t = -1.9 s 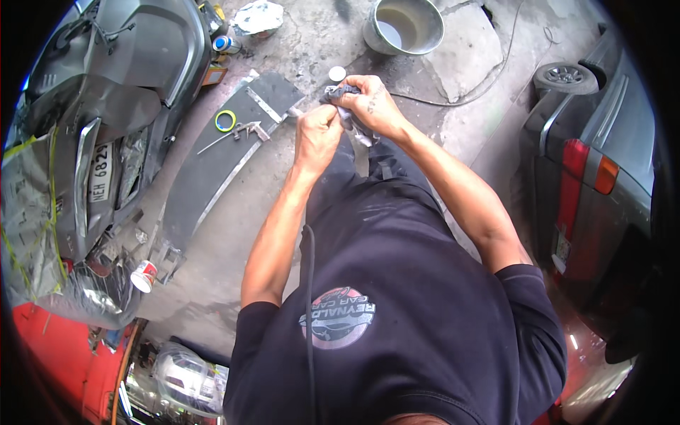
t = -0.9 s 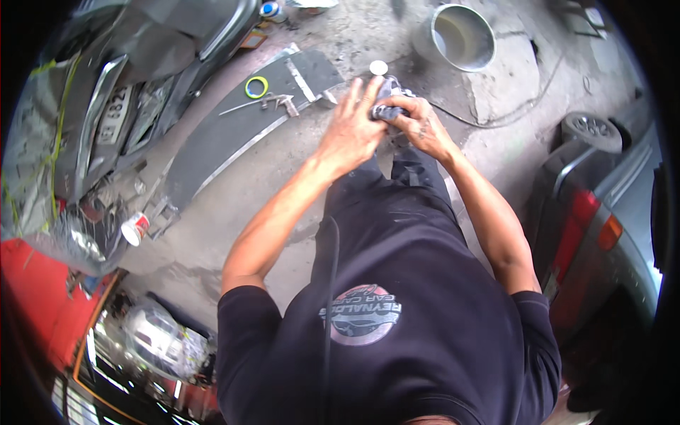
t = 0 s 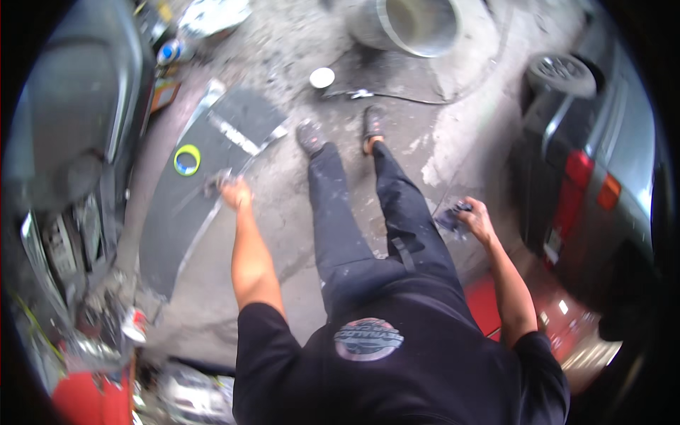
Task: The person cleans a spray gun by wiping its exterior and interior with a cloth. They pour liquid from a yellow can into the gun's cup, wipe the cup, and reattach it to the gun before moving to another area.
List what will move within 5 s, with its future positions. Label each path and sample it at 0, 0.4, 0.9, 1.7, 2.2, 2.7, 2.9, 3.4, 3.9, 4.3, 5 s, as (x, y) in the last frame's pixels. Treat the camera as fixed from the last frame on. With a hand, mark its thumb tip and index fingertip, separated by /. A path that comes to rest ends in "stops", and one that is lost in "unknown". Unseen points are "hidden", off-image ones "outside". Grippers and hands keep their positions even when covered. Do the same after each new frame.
crumpled grey cloth: (453, 219) (433, 222) (410, 185) (311, 80) (242, 14) (229, 10) (229, 10) hidden hidden hidden hidden
metal air blow gun with long nozzle: (220, 182) (243, 229) (282, 249) (273, 279) (266, 277) (304, 200) (428, 205) (493, 292) (507, 305) (508, 310) (510, 302)
left hand: (238, 179)/(222, 184) (264, 231)/(245, 223) (307, 256)/(289, 250) (295, 273)/(287, 274) (292, 274)/(286, 276) (305, 237)/(293, 222) (377, 237)/(380, 215) (481, 279)/(479, 268) (508, 289)/(503, 287) (507, 297)/(503, 297) (517, 268)/(516, 265)
right hand: (461, 214)/(460, 207) (454, 219)/(453, 211) (434, 183)/(432, 173) (317, 67)/(312, 59) (271, 2)/outside (403, 189)/(401, 175) (435, 231)/(436, 211) (468, 286)/(480, 281) (484, 296)/(486, 293) (497, 304)/(496, 300) (504, 296)/(501, 295)

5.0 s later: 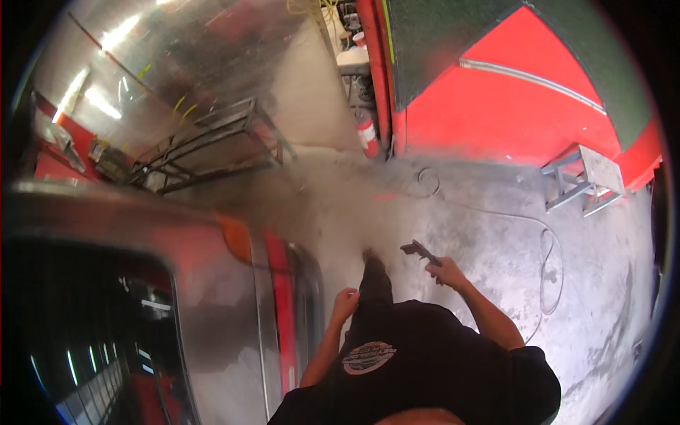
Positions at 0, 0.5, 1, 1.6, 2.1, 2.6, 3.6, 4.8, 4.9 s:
metal air blow gun with long nozzle: (422, 252) (431, 175) (393, 114) (321, 108) (314, 102) (316, 85) outside hidden hidden
translucent plastic curtain: (202, 90) (202, 90) (246, 59) (181, 132) (182, 166) outside stops
left hand: (356, 293)/(353, 288) (361, 71)/(341, 70) (316, 71)/(317, 76) (203, 120)/(206, 129) (173, 133)/(175, 141) (231, 128)/(233, 133) (271, 95)/(270, 98) (276, 61)/(276, 64) (279, 61)/(280, 65)
right hand: (426, 268)/(431, 274) (435, 187)/(437, 193) (399, 118)/(406, 122) (321, 111)/(325, 113) (309, 100)/(313, 104) (319, 84)/(320, 87) outside (311, 22)/(312, 23) (309, 20)/(309, 21)

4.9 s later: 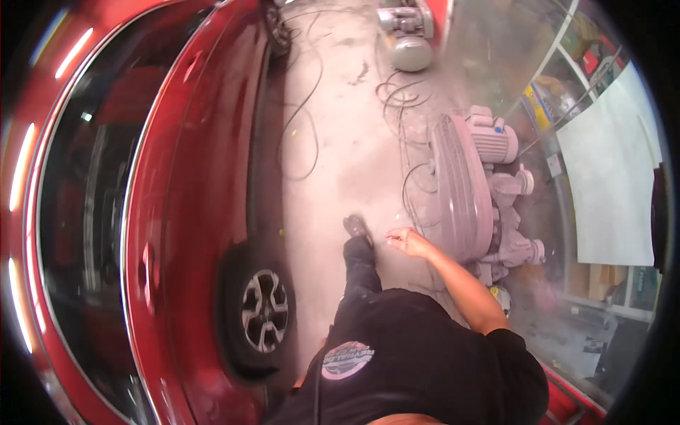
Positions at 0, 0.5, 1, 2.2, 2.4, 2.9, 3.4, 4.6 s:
left hand: (329, 338)/(329, 336) (279, 161)/(280, 162) (304, 105)/(306, 111) outside/(336, 0) outside outside (385, 1)/(389, 2) (390, 5)/(391, 6)
right hand: (391, 242)/(388, 235) (429, 186)/(428, 182) (406, 81)/(407, 84) outside (372, 1)/(373, 4) outside outside outside

